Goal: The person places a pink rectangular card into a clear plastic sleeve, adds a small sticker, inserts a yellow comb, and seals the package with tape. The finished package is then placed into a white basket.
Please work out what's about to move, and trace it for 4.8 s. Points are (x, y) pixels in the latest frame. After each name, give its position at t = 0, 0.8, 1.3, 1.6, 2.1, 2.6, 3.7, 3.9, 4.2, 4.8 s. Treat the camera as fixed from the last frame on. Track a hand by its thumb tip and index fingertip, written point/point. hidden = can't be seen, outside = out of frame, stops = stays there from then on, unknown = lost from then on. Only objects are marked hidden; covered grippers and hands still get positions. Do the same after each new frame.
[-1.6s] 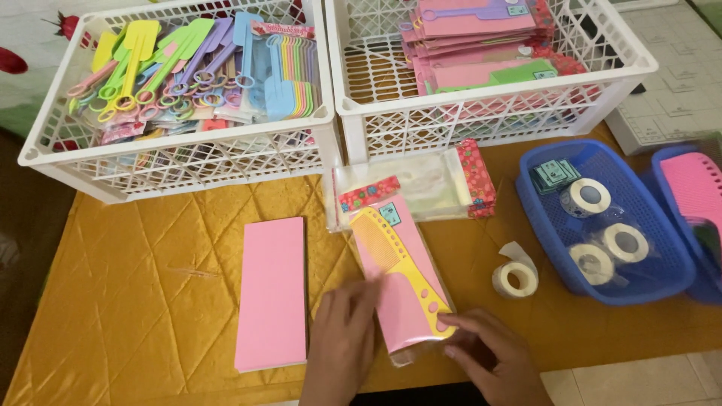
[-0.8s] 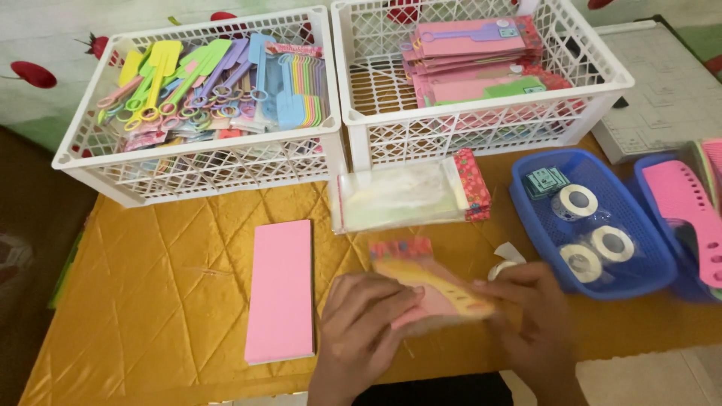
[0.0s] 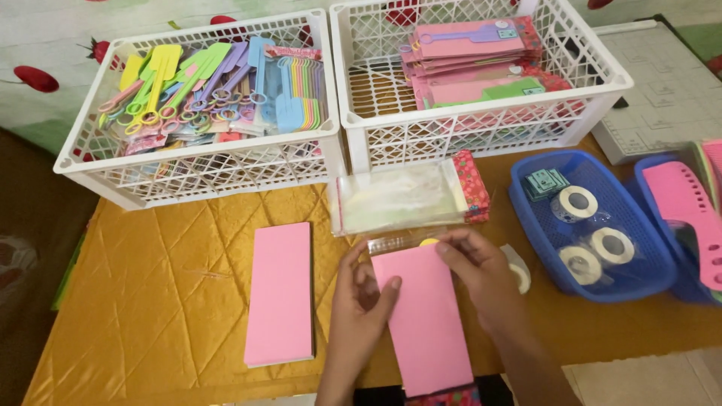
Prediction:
clear sleeve with pink card and yellow comb: (424, 319) (418, 319) (414, 322) (409, 322) stops
thin clear adhesive backing strip: hidden hidden hidden hidden hidden hidden hidden (387, 237) (402, 230) (418, 226)
left hand: (396, 281)/(371, 241) (389, 252)/(356, 223) (380, 264)/(372, 254) (374, 263)/(378, 251) (373, 262)/(379, 250) (375, 262)/(381, 249) (368, 258)/(373, 252) (366, 259)/(371, 253) (360, 260)/(365, 254) (358, 260)/(362, 256)
right hand: (440, 248)/(439, 248) (432, 251)/(428, 251) (409, 252)/(406, 242) (372, 251)/(369, 244) (374, 248)/(372, 245) (376, 245)/(375, 248) (387, 234)/(389, 239) (395, 231)/(396, 235) (418, 221)/(419, 225) (441, 218)/(443, 222)

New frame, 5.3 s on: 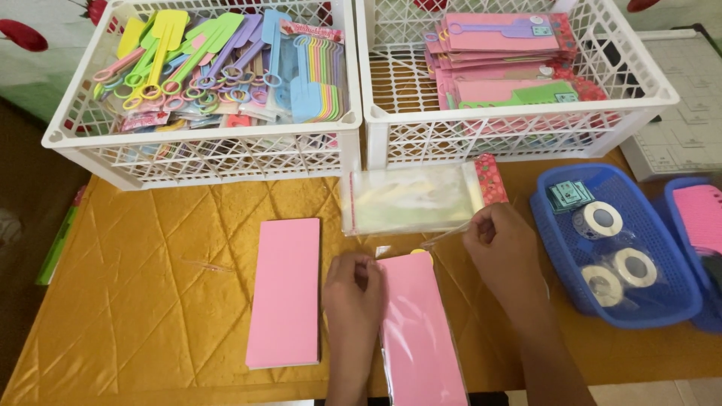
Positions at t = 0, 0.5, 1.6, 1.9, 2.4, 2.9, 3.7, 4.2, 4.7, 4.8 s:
thin clear adhesive backing strip: (446, 235) (446, 238) (485, 245) (498, 258) (452, 245) (367, 294) hidden hidden hidden hidden
left hand: (369, 267)/(374, 267) (367, 268)/(371, 268) (366, 269)/(369, 267) (367, 271)/(368, 271) (375, 274)/(363, 252) (426, 331)/(424, 322) (364, 319)/(371, 299) (353, 288)/(353, 294) (372, 272)/(377, 257) (373, 270)/(377, 257)
right hand: (473, 230)/(476, 234) (480, 232)/(484, 236) (513, 237)/(513, 242) (530, 243)/(527, 246) (485, 235)/(484, 241) (389, 266)/(389, 269) (414, 251)/(408, 240) (420, 258)/(418, 252) (418, 252)/(418, 257) (419, 252)/(418, 257)

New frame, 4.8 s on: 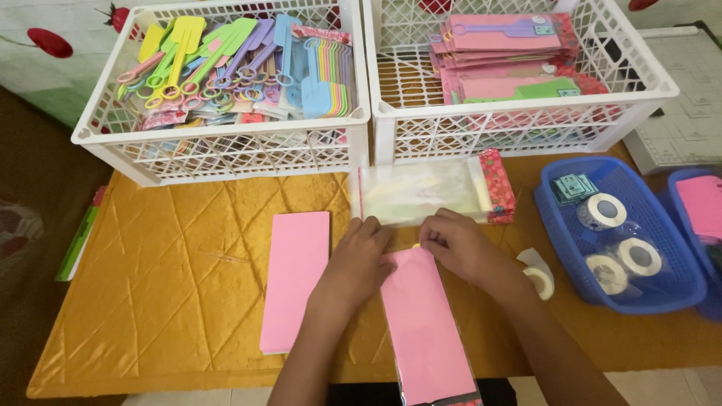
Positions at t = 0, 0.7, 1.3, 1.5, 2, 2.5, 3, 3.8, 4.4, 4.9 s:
clear sleeve with pink card and yellow comb: (425, 325) (414, 328) stops
left hand: (383, 261)/(387, 248) (385, 262)/(405, 249) (388, 265)/(394, 254) (380, 274)/(392, 256) (385, 285)/(392, 267) (382, 287)/(401, 255) (382, 281)/(388, 259) (376, 287)/(386, 256) (394, 374)/(392, 340) (395, 389)/(405, 369)
right hand: (428, 243)/(427, 248) (431, 251)/(433, 260) (438, 265)/(441, 269) (435, 273)/(434, 269) (447, 295)/(426, 258) (448, 297)/(429, 261) (452, 297)/(434, 264) (450, 285)/(432, 254) (457, 322)/(430, 305) (462, 367)/(433, 344)

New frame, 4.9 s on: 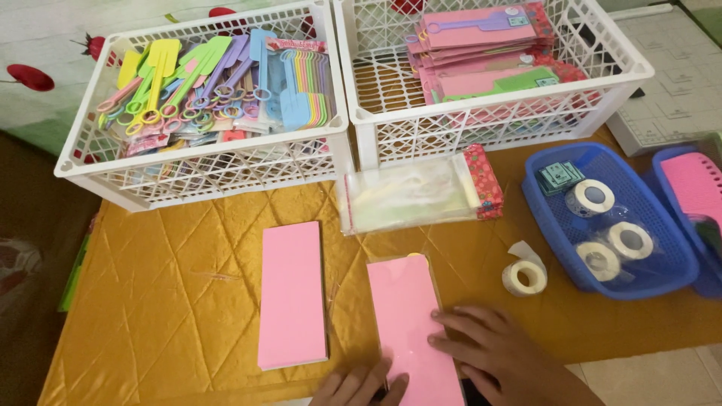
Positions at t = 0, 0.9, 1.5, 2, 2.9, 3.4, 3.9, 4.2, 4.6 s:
clear sleeve with pink card and yellow comb: (412, 332) (440, 303) (427, 301) (429, 306) (426, 305) (425, 306) (435, 311) (438, 318) (441, 319)
left hand: (395, 393)/(404, 372) (408, 296)/(405, 299) (388, 261)/(385, 248) (397, 282)/(376, 245) (436, 320)/(436, 304) (435, 326)/(436, 305) (431, 342)/(456, 320) (469, 346)/(465, 313) (451, 332)/(464, 305)
right hand: (461, 365)/(430, 344) (471, 304)/(469, 296) (453, 307)/(446, 301) (452, 314)/(450, 276) (459, 342)/(445, 319) (463, 372)/(458, 339) (541, 301)/(531, 275) (540, 301)/(528, 274) (523, 298)/(511, 261)

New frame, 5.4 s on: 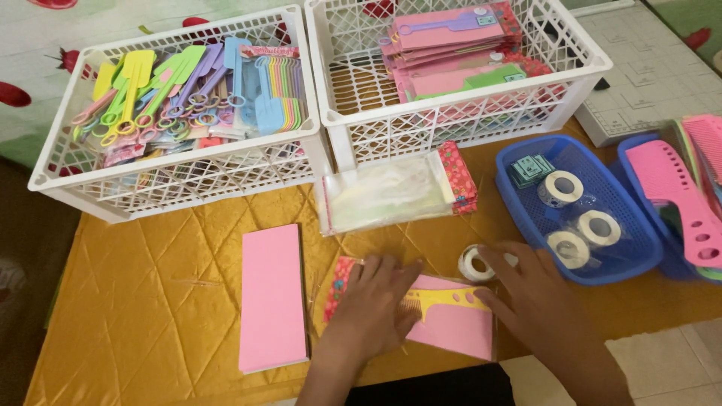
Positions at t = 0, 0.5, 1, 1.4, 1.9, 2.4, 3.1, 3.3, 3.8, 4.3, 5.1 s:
clear sleeve with pink card and yellow comb: (415, 310) (423, 341) (432, 329) (387, 284) (387, 276) (389, 274) (386, 269) stops
white sticker roll with loose end: (478, 263) (480, 260) (480, 260) (480, 260) (480, 260) (480, 260) (482, 260) (484, 261) (464, 281) stops
left hand: (416, 310)/(420, 262) (426, 338)/(414, 307) (388, 320)/(386, 318) (361, 296)/(351, 298) (367, 280)/(358, 280) (370, 274)/(357, 274) (481, 284)/(482, 262) (485, 279)/(479, 270) (466, 295)/(472, 286) (463, 299)/(467, 291) (458, 300)/(466, 289)
right hand: (482, 294)/(481, 251) (506, 355)/(518, 360) (513, 354)/(506, 337) (435, 313)/(427, 302) (418, 282)/(417, 280) (421, 284)/(424, 275) (504, 291)/(503, 277) (498, 287)/(500, 271) (480, 303)/(485, 289) (474, 304)/(480, 290) (493, 296)/(494, 294)

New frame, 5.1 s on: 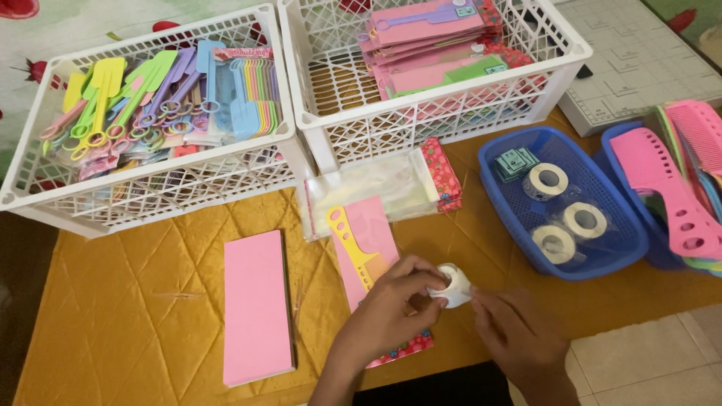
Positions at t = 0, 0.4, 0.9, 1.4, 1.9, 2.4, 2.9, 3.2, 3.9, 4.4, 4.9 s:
white sticker roll with loose end: (450, 284) (454, 261) stops
small round white sticker: (468, 292) (492, 299) (473, 315) (419, 326) (371, 309) (384, 308) (391, 307) stops
left hand: (441, 302)/(448, 291) (445, 277)/(450, 273) (439, 298)/(446, 294) (407, 326)/(405, 339) (362, 313)/(363, 321) (375, 313)/(376, 321) (381, 312)/(381, 319) (380, 312)/(381, 317) (368, 317)/(371, 310) (375, 327)/(381, 311) (375, 329)/(387, 312)
right hand: (476, 297)/(476, 294) (504, 303)/(505, 301) (485, 322)/(482, 317) (428, 339)/(429, 330) (412, 309)/(406, 307) (396, 307)/(400, 315) (401, 306)/(404, 314) (404, 307)/(407, 315) stops

